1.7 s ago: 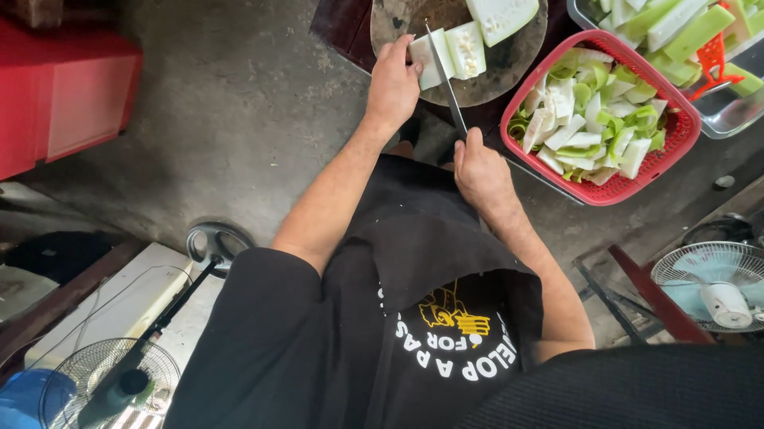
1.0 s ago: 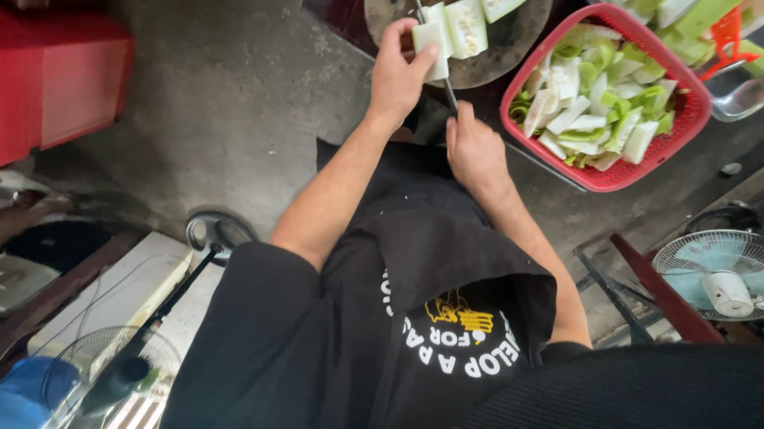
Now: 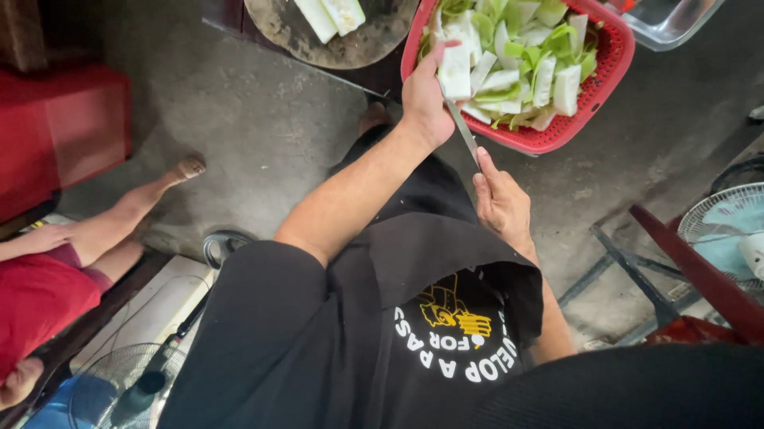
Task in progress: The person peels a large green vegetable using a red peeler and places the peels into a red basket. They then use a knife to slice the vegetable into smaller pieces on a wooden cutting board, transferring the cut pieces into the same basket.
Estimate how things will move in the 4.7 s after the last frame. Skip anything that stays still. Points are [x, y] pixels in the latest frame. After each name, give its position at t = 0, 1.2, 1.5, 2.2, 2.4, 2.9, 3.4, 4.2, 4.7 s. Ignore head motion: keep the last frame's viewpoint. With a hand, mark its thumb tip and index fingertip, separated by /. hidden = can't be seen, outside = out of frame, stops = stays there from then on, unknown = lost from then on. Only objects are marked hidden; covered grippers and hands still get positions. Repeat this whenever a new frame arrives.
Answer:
kitchen knife: [464, 131] [489, 98] [477, 97] [476, 123] [467, 122] [464, 120] [464, 114] [492, 90] [517, 99]
pale gourd slice: [315, 18] [311, 4] [312, 19] [463, 53] [460, 56] [453, 67] [452, 78] [448, 90] hidden
left hand: [441, 46]/[458, 44] [318, 14]/outside [325, 37]/[300, 16] [465, 30]/[473, 21] [451, 32]/[468, 23] [444, 42]/[460, 35] [448, 57]/[458, 47] [444, 61]/[467, 62] outside
right hand: [479, 176]/[480, 150] [489, 147]/[492, 125] [481, 145]/[485, 123] [490, 171]/[491, 146] [486, 170]/[484, 145] [485, 163]/[486, 138] [481, 152]/[481, 127] [498, 121]/[500, 100] [517, 133]/[520, 112]

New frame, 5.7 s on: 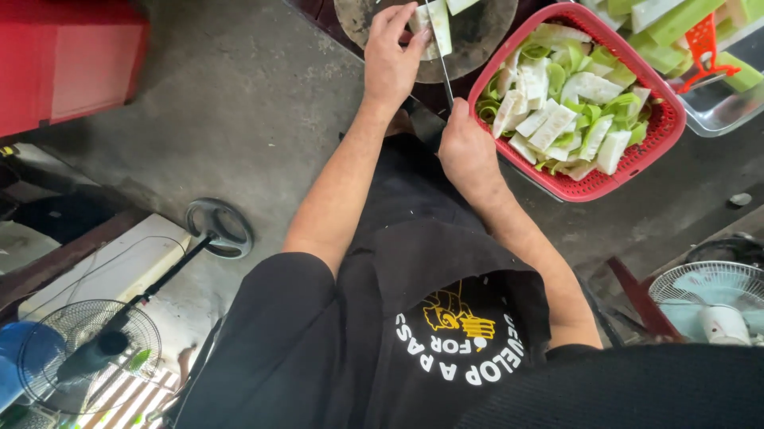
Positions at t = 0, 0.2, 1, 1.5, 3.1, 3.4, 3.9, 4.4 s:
kitchen knife: [443, 66] [436, 57] [462, 126] [539, 182] [566, 152] [558, 144] [552, 160] [532, 161]
pale gourd slice with seeds: [424, 31] [421, 33] [434, 71] [546, 115] hidden hidden hidden hidden
narrow pale gourd slice: [441, 27] [441, 27] [441, 27] [441, 27] hidden [449, 21] [526, 92] [535, 107]
left hand: [425, 31]/[414, 1] [423, 33]/[413, 5] [447, 66]/[437, 40] [557, 89]/[564, 84] unknown
right hand: [458, 128]/[454, 114] [446, 114]/[445, 97] [471, 168]/[467, 171] [539, 219]/[544, 194] [555, 185]/[559, 166] [548, 182]/[553, 163] [546, 200]/[549, 174] [534, 207]/[541, 183]

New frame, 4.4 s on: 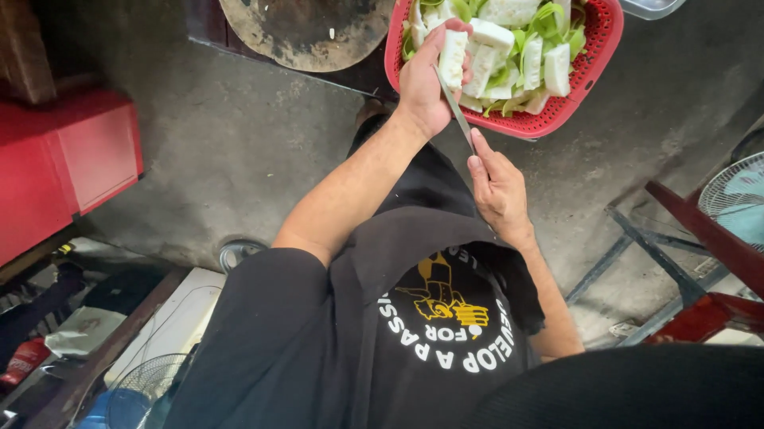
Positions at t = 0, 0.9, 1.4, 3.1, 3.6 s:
kitchen knife: [457, 114] [456, 77] [470, 82] [439, 112] [371, 97]
narrow pale gourd slice: [452, 58] [448, 79] [448, 78] hidden hidden
left hand: [444, 31]/[460, 28] [436, 57]/[457, 48] [451, 60]/[459, 59] outside [338, 38]/[346, 24]
right hand: [475, 159]/[474, 133] [465, 123]/[472, 95] [477, 125]/[481, 100] [458, 140]/[450, 131] [386, 116]/[384, 103]

